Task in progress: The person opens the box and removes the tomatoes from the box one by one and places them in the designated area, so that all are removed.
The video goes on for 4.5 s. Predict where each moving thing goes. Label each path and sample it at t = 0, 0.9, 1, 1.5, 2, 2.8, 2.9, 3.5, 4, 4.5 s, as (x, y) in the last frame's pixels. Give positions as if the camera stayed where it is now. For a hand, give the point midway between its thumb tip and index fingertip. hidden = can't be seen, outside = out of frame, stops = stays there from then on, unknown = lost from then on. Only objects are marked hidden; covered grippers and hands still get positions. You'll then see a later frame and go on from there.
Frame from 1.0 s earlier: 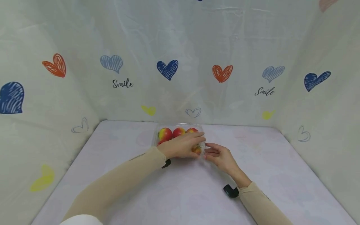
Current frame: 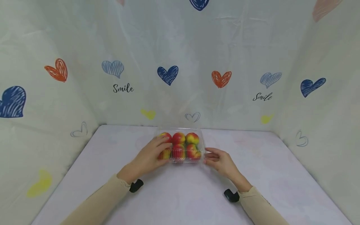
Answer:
clear plastic clamshell box: (179, 146) (179, 146) (179, 146) (179, 146) (180, 148) (180, 156) (180, 156) (180, 160) stops
left hand: (168, 155) (157, 153) (156, 152) (155, 153) (155, 157) (153, 165) (153, 165) (152, 170) (152, 169) (151, 161)
right hand: (203, 156) (203, 157) (203, 156) (203, 157) (205, 160) (206, 168) (207, 169) (208, 172) (209, 172) (211, 162)

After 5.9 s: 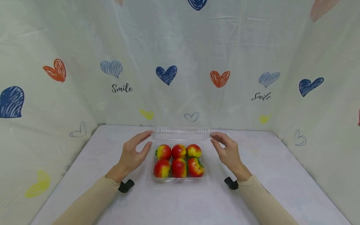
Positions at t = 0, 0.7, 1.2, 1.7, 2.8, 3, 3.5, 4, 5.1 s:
clear plastic clamshell box: (179, 157) (179, 157) (179, 156) (179, 155) (179, 161) (179, 161) (180, 164) stops
left hand: (148, 140) (151, 132) (151, 126) (150, 122) (151, 123) (152, 123) (153, 126) (153, 129) (154, 136)
right hand: (211, 139) (208, 132) (207, 128) (205, 125) (204, 123) (204, 124) (203, 126) (203, 129) (199, 135)

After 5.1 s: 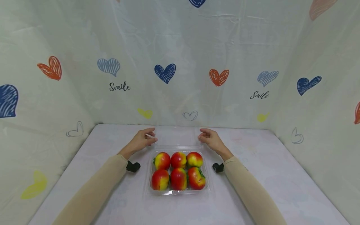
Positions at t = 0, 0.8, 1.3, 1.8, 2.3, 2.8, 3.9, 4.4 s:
left hand: (153, 135) (153, 136) (153, 136) (152, 142) (151, 149) (152, 155) (150, 166) (150, 170)
right hand: (198, 134) (197, 135) (198, 136) (201, 137) (203, 139) (202, 144) (194, 157) (192, 159)

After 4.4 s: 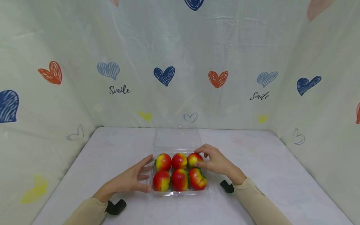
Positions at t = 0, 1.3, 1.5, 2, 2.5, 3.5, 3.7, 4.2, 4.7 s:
red and yellow tomato: (195, 161) (195, 161) (195, 161) (195, 159) (195, 158) (194, 157) (194, 156) (195, 155) (199, 150)
right hand: (192, 161) (193, 161) (193, 161) (194, 159) (194, 158) (190, 157) (189, 158) (192, 156) (197, 151)

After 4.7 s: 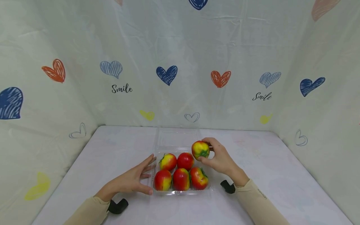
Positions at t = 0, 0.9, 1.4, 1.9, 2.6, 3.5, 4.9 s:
red and yellow tomato: (200, 150) (217, 143) stops
right hand: (199, 151) (216, 141) (217, 143) (218, 144) stops

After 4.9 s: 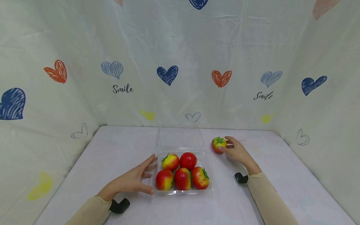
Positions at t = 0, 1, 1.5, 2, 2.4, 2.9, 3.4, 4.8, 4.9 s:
right hand: (221, 143) (215, 142) (207, 146) (200, 154) (197, 161) (196, 172) (196, 177) stops

